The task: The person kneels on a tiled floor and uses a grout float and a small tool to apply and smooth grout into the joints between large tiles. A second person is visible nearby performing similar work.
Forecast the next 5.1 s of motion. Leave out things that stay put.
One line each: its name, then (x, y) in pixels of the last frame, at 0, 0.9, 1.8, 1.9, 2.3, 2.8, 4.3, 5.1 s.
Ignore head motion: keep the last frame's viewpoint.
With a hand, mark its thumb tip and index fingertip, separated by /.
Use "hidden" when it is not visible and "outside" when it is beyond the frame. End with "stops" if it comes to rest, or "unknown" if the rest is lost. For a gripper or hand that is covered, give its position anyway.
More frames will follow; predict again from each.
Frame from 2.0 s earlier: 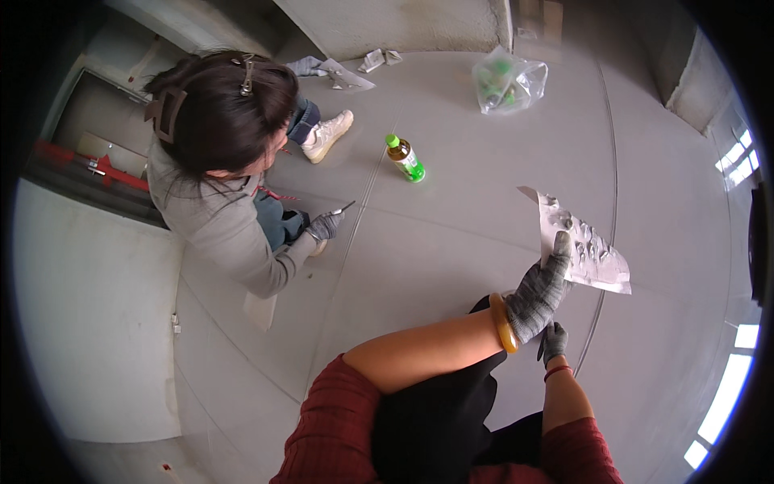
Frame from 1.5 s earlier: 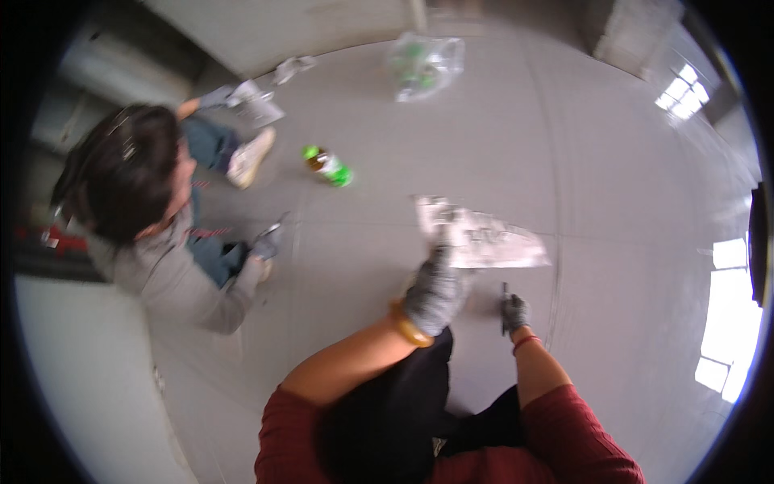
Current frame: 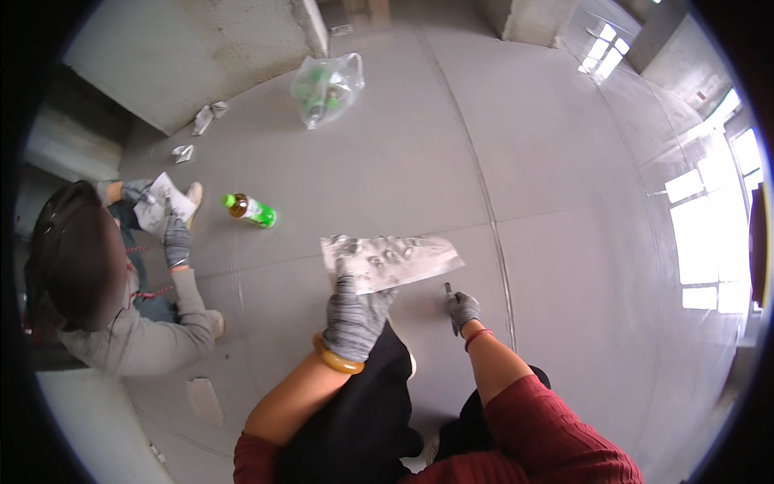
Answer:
white paper sheet smeared with grout: (389, 260) (387, 255) (387, 254) (381, 261) (350, 322) outside (150, 418) (136, 398)
small metal grout scraper: (451, 302) (462, 301) (458, 303) (457, 302) (454, 303) (450, 304) (362, 336) (269, 274)
left hand: (371, 269)/(375, 245) (339, 255)/(368, 239) (344, 253)/(368, 228) (334, 276)/(357, 234) (319, 353)/(318, 295) unknown
right hand: (449, 295)/(452, 302) (459, 288)/(463, 297) (453, 292)/(455, 297) (452, 297)/(457, 302) (438, 301)/(444, 303) (435, 301)/(439, 301) (349, 336)/(368, 339) (264, 278)/(275, 272)

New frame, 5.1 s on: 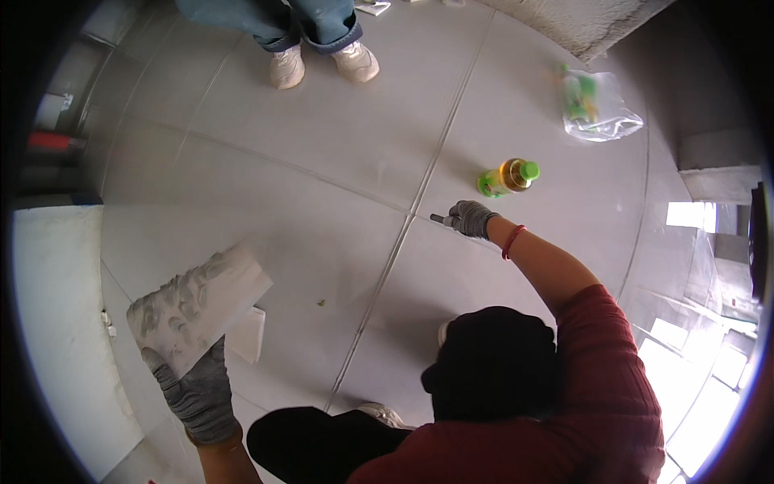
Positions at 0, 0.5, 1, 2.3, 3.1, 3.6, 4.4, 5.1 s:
white paper sheet smeared with grout: (197, 309) (165, 285) (250, 153) (272, 209) (275, 210) (280, 209) (293, 191) (324, 164)
small metal grout scraper: (450, 221) (444, 223) (454, 230) (440, 225) (440, 224) (442, 223) (450, 135) (369, 185)
left hand: (159, 341)/(155, 302) (105, 313)/(128, 272) (170, 138)/(220, 136) (229, 246)/(221, 176) (233, 245)/(220, 172) (241, 234)/(218, 166) (236, 154)/(248, 153) (283, 144)/(322, 154)
right hand: (446, 222)/(455, 222) (443, 223)/(446, 219) (453, 228)/(458, 229) (452, 226)/(448, 225) (453, 233)/(447, 229) (453, 237)/(446, 230) (455, 143)/(454, 141) (373, 183)/(366, 205)

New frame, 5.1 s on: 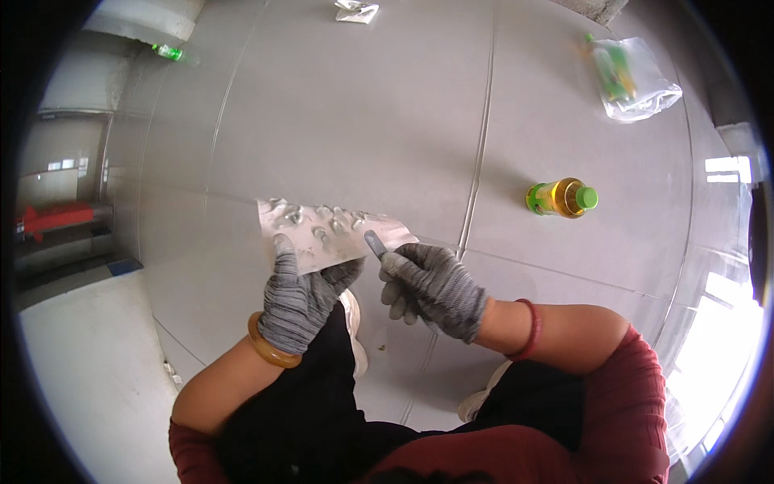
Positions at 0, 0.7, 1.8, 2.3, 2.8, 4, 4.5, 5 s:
white paper sheet smeared with grout: (329, 234) (333, 213) (305, 212) (308, 214) hidden (316, 215) (316, 214) (309, 208)
small metal grout scraper: (385, 254) (365, 263) (487, 250) (486, 251) (485, 252) (483, 253) (517, 262) (574, 276)
left hand: (274, 231)/(325, 217) (279, 211)/(319, 198) (252, 211)/(277, 195) (255, 213)/(279, 198) unknown
right hand: (388, 253)/(386, 277) (382, 277)/(380, 259) (480, 251)/(493, 250) (475, 253)/(492, 251) (475, 252)/(493, 252) (490, 252)/(493, 253) (525, 261)/(528, 263) (579, 277)/(581, 277)

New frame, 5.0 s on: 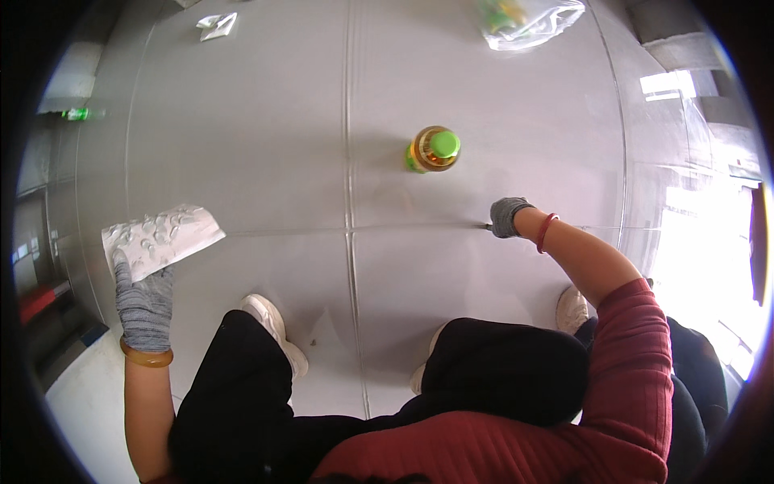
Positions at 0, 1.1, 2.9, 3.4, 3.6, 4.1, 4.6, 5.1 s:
white paper sheet smeared with grout: (162, 240) (169, 236) (74, 418) hidden hidden hidden hidden hidden
small metal grout scraper: (493, 226) (604, 217) hidden hidden hidden outside outside outside
right hand: (499, 227)/(504, 226) (589, 234)/(590, 227) unknown

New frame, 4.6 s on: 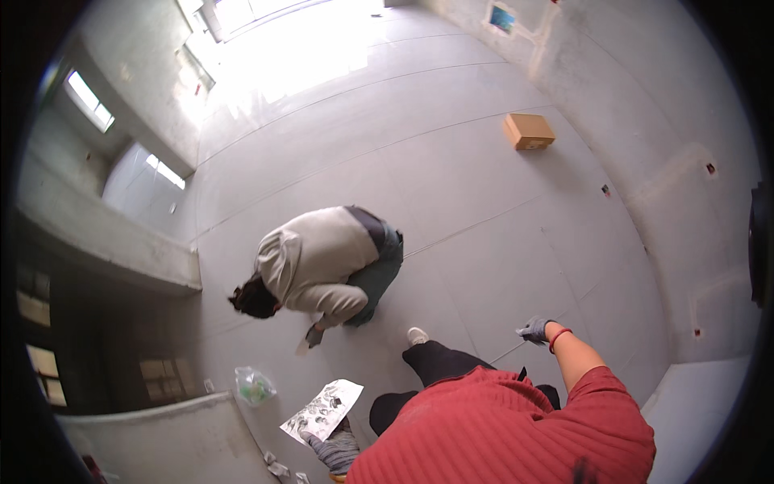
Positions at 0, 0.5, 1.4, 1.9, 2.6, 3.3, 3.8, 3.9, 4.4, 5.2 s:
white paper sheet smeared with grout: (322, 411) (348, 292) (512, 198) (503, 206) (479, 230) (481, 249) (479, 257) (478, 256) (479, 255) (478, 248)
small metal grout scraper: (527, 334) (541, 378) (618, 238) (584, 187) (478, 195) (451, 216) (446, 216) (445, 216) (441, 219) (455, 213)
left hand: (298, 422)/(305, 399) (323, 297)/(346, 276) (497, 194)/(504, 190) (498, 211)/(497, 209) (479, 240)/(477, 233) (481, 258)/(474, 255) (484, 269)/(474, 259) (484, 267)/(474, 258) (483, 265)/(473, 258) (480, 257)/(471, 254)
right hand: (517, 337)/(527, 344) (535, 375)/(541, 391) (614, 235)/(618, 245) (583, 185)/(586, 190) (480, 194)/(486, 192) (451, 216)/(454, 214) (448, 216)/(449, 214) (447, 215)/(448, 214) (444, 215)/(445, 216) (456, 213)/(459, 210)

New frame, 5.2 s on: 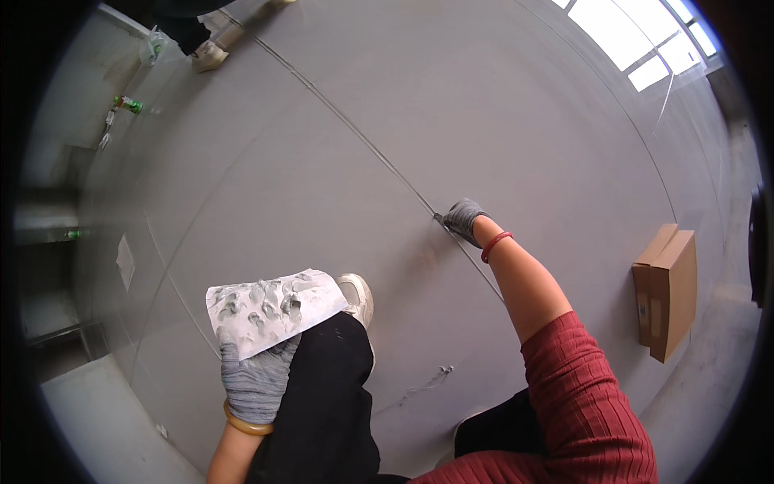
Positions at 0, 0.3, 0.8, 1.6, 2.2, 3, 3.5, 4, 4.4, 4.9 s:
white paper sheet smeared with grout: (272, 310) (276, 307) (272, 301) (267, 300) (269, 301) (274, 302) (281, 306) (287, 303) (292, 300) (337, 362)
small metal grout scraper: (445, 220) (456, 241) (473, 272) (478, 298) (482, 304) (486, 307) (488, 308) (498, 318) (529, 348) (564, 369)
right hand: (445, 222)/(456, 226) (451, 240)/(465, 247) (470, 270)/(480, 275) (477, 297)/(489, 301) (480, 304)/(493, 309) (487, 307)/(500, 314) (491, 310)/(502, 315) (506, 322)/(508, 323) (534, 352)/(536, 351) (565, 373)/(570, 366)

